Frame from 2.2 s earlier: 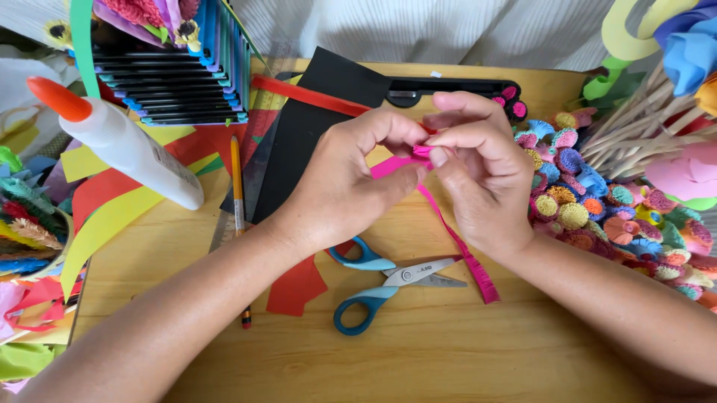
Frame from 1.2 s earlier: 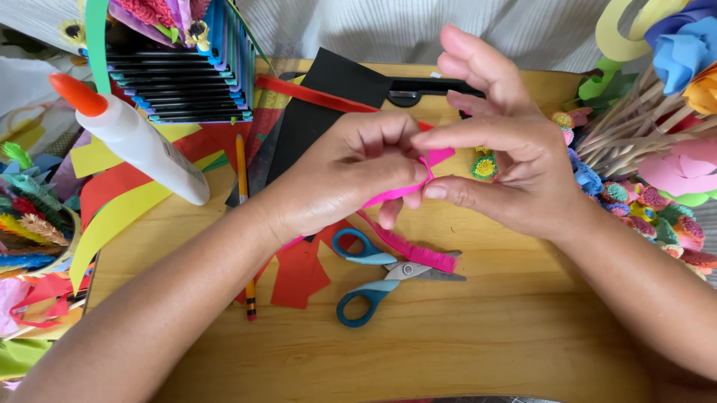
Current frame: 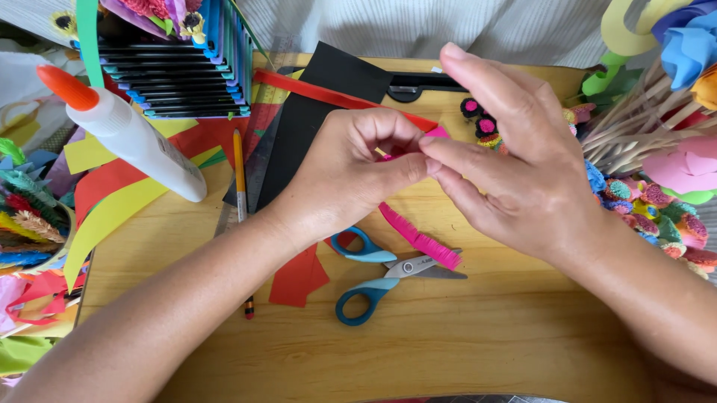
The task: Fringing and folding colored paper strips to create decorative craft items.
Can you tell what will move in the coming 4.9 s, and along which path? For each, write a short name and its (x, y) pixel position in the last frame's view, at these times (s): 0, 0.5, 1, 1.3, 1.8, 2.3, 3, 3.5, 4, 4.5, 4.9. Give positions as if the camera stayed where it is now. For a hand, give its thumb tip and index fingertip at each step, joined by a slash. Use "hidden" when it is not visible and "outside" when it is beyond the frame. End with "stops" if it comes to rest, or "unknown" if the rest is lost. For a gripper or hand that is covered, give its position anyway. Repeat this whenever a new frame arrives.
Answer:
fringed pink paper strip: (394, 217) (394, 218) (427, 159) (414, 155) (418, 156) (432, 158) (401, 160) (407, 158) (427, 154) (400, 160) (412, 152)
right hand: (432, 153)/(426, 144) (431, 171)/(423, 142) (436, 167)/(427, 145) (434, 159)/(425, 144) (428, 172)/(417, 138) (433, 165)/(425, 144) (432, 153)/(427, 149) (429, 169)/(419, 147) (431, 157)/(425, 144) (433, 155)/(429, 152) (428, 164)/(429, 139)

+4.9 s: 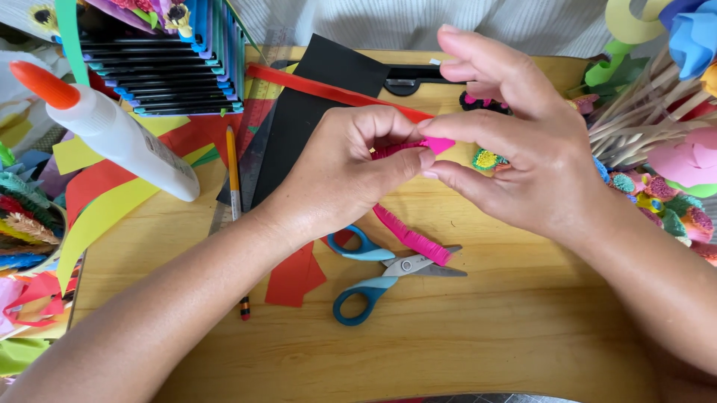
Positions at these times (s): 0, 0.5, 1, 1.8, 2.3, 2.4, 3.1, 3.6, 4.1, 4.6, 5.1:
fringed pink paper strip: (408, 147) (425, 148) (399, 153) (427, 147) (397, 150) (400, 137) (433, 132) (438, 152) (435, 149) (443, 162) (400, 146)
left hand: (437, 155)/(440, 155) (433, 157)/(437, 146) (437, 157)/(433, 160) (430, 155)/(437, 145) (433, 153)/(428, 155) (415, 144)/(410, 145) (436, 156)/(427, 173) (436, 143)/(429, 132) (436, 144)/(428, 141) (446, 159)/(460, 154) (446, 150)/(452, 141)
right hand: (425, 158)/(425, 133) (432, 156)/(422, 138) (431, 146)/(421, 139) (431, 161)/(422, 135) (424, 146)/(419, 133) (421, 168)/(425, 109) (436, 185)/(431, 140) (433, 155)/(433, 130) (435, 145)/(430, 128) (436, 178)/(442, 137) (434, 160)/(442, 121)

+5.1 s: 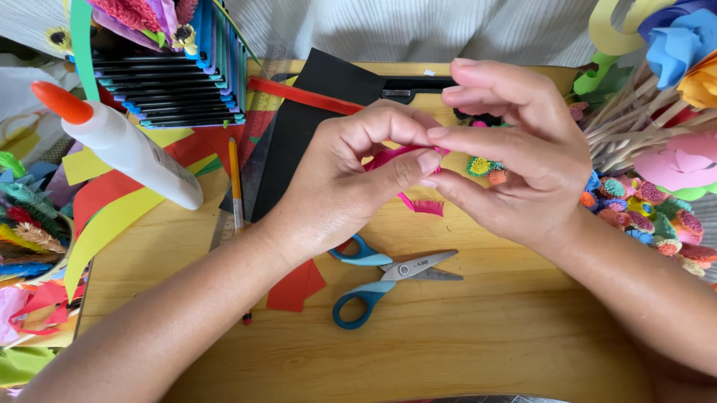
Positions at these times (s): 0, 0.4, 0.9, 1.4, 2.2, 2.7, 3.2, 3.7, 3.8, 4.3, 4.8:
fringed pink paper strip: (394, 154) (386, 150) (385, 151) (391, 149) (385, 148) (399, 193) (391, 144) (384, 165) (384, 167) (380, 142) (345, 197)
left hand: (438, 158)/(443, 150) (433, 148)/(427, 149) (431, 152)/(433, 150) (430, 153)/(438, 151) (426, 141)/(424, 146) (431, 152)/(453, 153) (417, 142)/(424, 142) (415, 149)/(421, 143) (419, 147)/(427, 140) (408, 143)/(408, 145) (353, 208)/(360, 197)
right hand: (427, 167)/(433, 131) (427, 144)/(427, 131) (430, 167)/(436, 137) (422, 187)/(439, 119) (429, 156)/(434, 131) (433, 179)/(438, 142) (419, 178)/(439, 126) (424, 163)/(435, 139) (426, 160)/(438, 132) (424, 143)/(429, 128) (393, 190)/(408, 179)

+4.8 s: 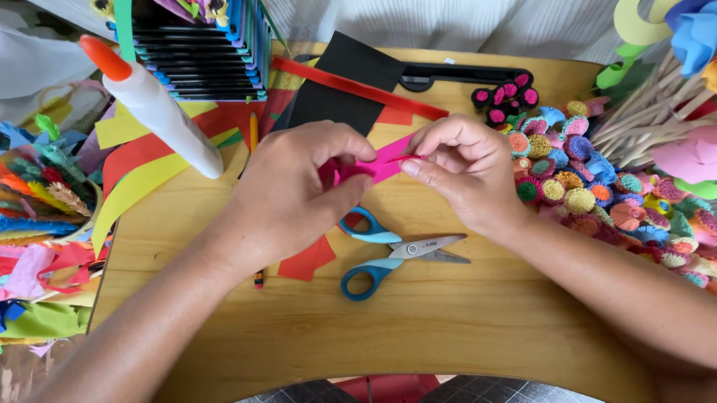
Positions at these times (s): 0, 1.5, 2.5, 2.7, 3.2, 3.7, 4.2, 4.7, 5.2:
fringed pink paper strip: (358, 170) (378, 186) (363, 177) (386, 180) (382, 185) stops
left hand: (366, 180)/(373, 169) (367, 182)/(361, 189) (374, 182)/(357, 151) (373, 188)/(375, 166) (370, 179)/(365, 183) stops
right hand: (405, 167)/(421, 158) (405, 189)/(407, 161) (397, 188)/(416, 167) (395, 196)/(411, 170) (389, 193)/(385, 179) stops

